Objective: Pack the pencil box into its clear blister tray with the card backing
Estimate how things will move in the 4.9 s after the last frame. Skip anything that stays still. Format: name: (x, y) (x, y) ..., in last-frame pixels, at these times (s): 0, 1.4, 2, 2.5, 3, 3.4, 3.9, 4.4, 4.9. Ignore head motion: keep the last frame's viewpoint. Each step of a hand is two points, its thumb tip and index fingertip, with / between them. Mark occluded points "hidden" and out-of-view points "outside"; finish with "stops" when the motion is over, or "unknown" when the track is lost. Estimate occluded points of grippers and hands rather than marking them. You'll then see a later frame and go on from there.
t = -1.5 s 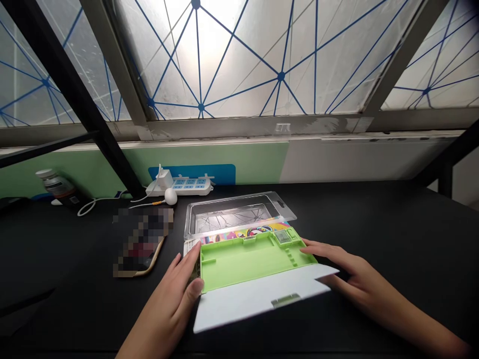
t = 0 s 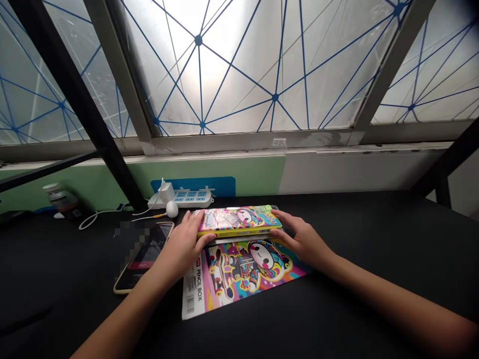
colorful cartoon pencil box with green interior: (238, 220) (231, 223) (230, 224) (227, 228) (218, 242) (222, 243) stops
clear plastic blister tray: (238, 237) (234, 208) (232, 210) (231, 212) (223, 226) (232, 227) (238, 228) stops
printed cartoon card backing: (247, 269) (259, 277) (264, 281) (278, 290) (302, 247) (307, 249) (320, 248) (328, 248) (328, 247)
left hand: (210, 230)/(204, 211) (239, 242)/(236, 221) (239, 243)/(236, 220) (234, 234)/(234, 227) (234, 237)/(237, 229) (234, 239)/(238, 233) (236, 240)/(242, 231) stops
right hand: (273, 230)/(271, 212) (261, 309)/(246, 274) (265, 271)/(262, 248) (270, 268)/(278, 266) (286, 216)/(295, 225) (279, 226)/(286, 228) (277, 227)/(285, 231) (284, 228)/(300, 231) (287, 227)/(303, 229)

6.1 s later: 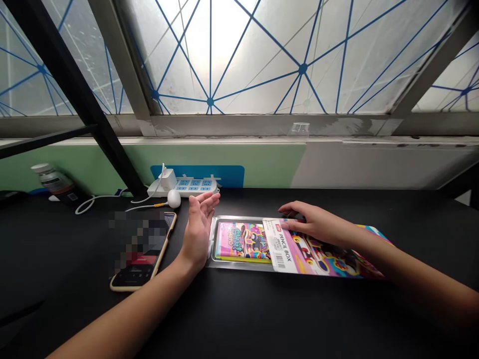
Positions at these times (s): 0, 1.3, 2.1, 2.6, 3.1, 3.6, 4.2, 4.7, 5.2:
colorful cartoon pencil box with green interior: (258, 243) hidden (260, 231) (261, 236) (265, 238) (267, 234) (268, 237) (267, 240) hidden
clear plastic blister tray: (258, 245) hidden (262, 233) (264, 239) (267, 240) (269, 235) (271, 238) (269, 244) hidden
printed cartoon card backing: (329, 249) (276, 245) (264, 221) (266, 261) (267, 260) (269, 245) (273, 219) (269, 226) (270, 235)
left hand: (189, 194)/(213, 192) (216, 216)/(213, 203) (196, 190)/(206, 215) (246, 232)/(245, 226) (247, 254)/(250, 221) (252, 249)/(247, 204) (249, 241)/(236, 212) (252, 245)/(239, 238) (259, 261)/(247, 242)
right hand: (282, 222)/(279, 213) (291, 220)/(298, 226) (304, 241)/(313, 240) (302, 258)/(287, 236) (286, 255)/(281, 225) (291, 257)/(286, 218) (294, 241)/(304, 220) (292, 246)/(290, 236) (288, 249)/(273, 239)

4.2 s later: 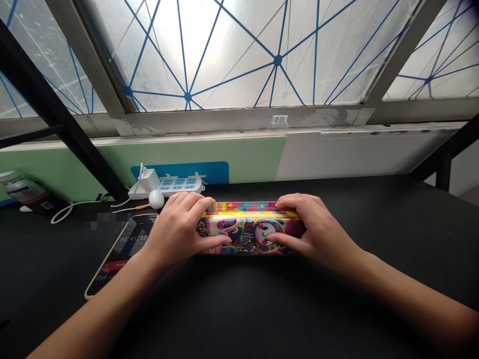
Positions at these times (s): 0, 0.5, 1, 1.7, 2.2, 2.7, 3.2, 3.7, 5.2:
colorful cartoon pencil box with green interior: (245, 229) (246, 232) hidden hidden hidden (207, 231) (211, 231) (222, 231) (234, 216)
clear plastic blister tray: (249, 230) (241, 234) hidden hidden hidden (186, 239) (204, 238) (207, 238) (230, 230)
printed cartoon card backing: (251, 211) (248, 219) (251, 228) (253, 227) (280, 231) (282, 228) (300, 226) (307, 226) (255, 266)
left hand: (227, 235)/(214, 207) (231, 239)/(218, 233) (238, 254)/(227, 237) (196, 212)/(200, 203) (213, 217)/(213, 207) (197, 213)/(194, 213) (177, 216)/(185, 200) (240, 249)/(234, 217) (238, 225)/(236, 208)
right hand: (272, 231)/(279, 209) (270, 237)/(267, 226) (267, 240)/(254, 231) (267, 253)/(255, 230) (251, 257)/(236, 229) (261, 251)/(243, 226) (275, 251)/(264, 228) (269, 244)/(250, 225) (209, 298)/(204, 288)

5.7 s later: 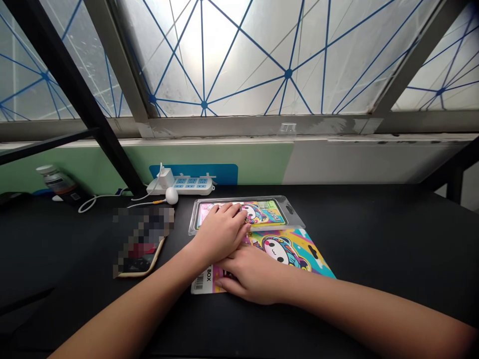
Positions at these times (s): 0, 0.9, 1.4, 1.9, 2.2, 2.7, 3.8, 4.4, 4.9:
colorful cartoon pencil box with green interior: (243, 213) (243, 213) (241, 216) (242, 215) (242, 214) (251, 240) (259, 277) (261, 277) (261, 271)
left hand: (249, 224)/(248, 215) (247, 223)/(248, 214) (235, 215)/(235, 206) (236, 215)/(234, 205) (230, 211)/(226, 198) (218, 253)/(235, 241) (208, 296)/(192, 236) (210, 296)/(202, 244) (211, 291)/(206, 250)
right hand: (221, 281)/(223, 280) (224, 274)/(224, 283) (258, 204)/(259, 207) (257, 221)/(260, 205) (258, 222)/(262, 203) (295, 249)/(287, 241) (305, 243)/(298, 248) (322, 250)/(303, 250) (312, 299)/(298, 252)

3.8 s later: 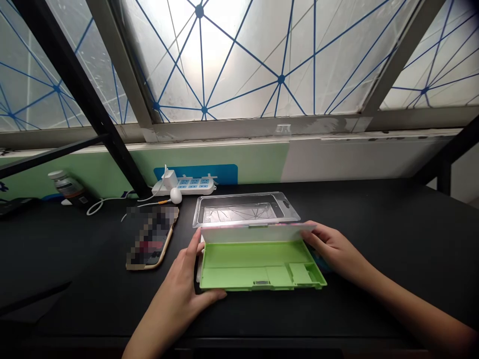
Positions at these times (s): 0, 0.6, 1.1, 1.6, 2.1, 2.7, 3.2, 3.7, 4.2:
colorful cartoon pencil box with green interior: (260, 263) (262, 263) (262, 259) (259, 255) (261, 255) (254, 252) (250, 253) (257, 254) (258, 255)
left hand: (214, 282)/(197, 229) (216, 282)/(206, 236) (216, 277)/(210, 241) (211, 263)/(215, 263) (214, 273)/(207, 237) (210, 272)/(198, 228) (201, 265)/(210, 242) (211, 272)/(208, 237) (197, 274)/(203, 236)
right hand: (301, 231)/(295, 237) (315, 235)/(300, 238) (309, 282)/(295, 240) (302, 246)/(306, 254) (298, 247)/(291, 237) (246, 237)/(249, 237) (251, 239)/(255, 232) (322, 316)/(299, 238) (313, 262)/(300, 232)

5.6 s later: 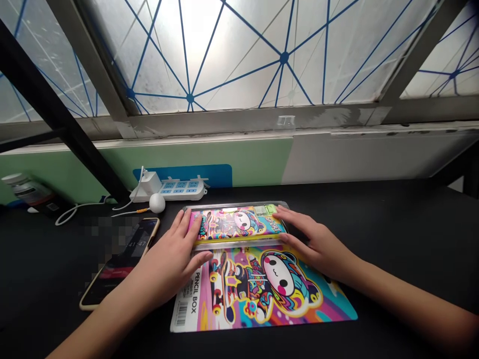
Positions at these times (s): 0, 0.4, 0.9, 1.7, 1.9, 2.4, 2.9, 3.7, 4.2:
colorful cartoon pencil box with green interior: (237, 224) (232, 226) (211, 222) (206, 233) (207, 241) (213, 254) (213, 256) (230, 270) (243, 270)
clear plastic blister tray: (239, 226) (236, 227) (217, 223) (212, 235) (211, 243) (217, 257) (218, 258) (233, 271) (245, 273)
printed cartoon card backing: (260, 287) (260, 287) (255, 282) (307, 269) (314, 250) (337, 266) (339, 259) (330, 278) (340, 270)
left hand: (209, 249)/(199, 215) (219, 249)/(217, 216) (210, 238)/(204, 220) (215, 242)/(213, 230) (216, 246)/(215, 231) (221, 266)/(223, 236) (216, 271)/(222, 237) (238, 280)/(247, 257) (175, 220)/(198, 209)
right hand: (283, 235)/(274, 215) (277, 274)/(265, 258) (264, 302)/(258, 254) (299, 228)/(318, 236) (304, 218)/(311, 220) (291, 236)/(295, 237) (299, 234)/(307, 234) (282, 240)/(289, 243) (306, 256)/(296, 233)

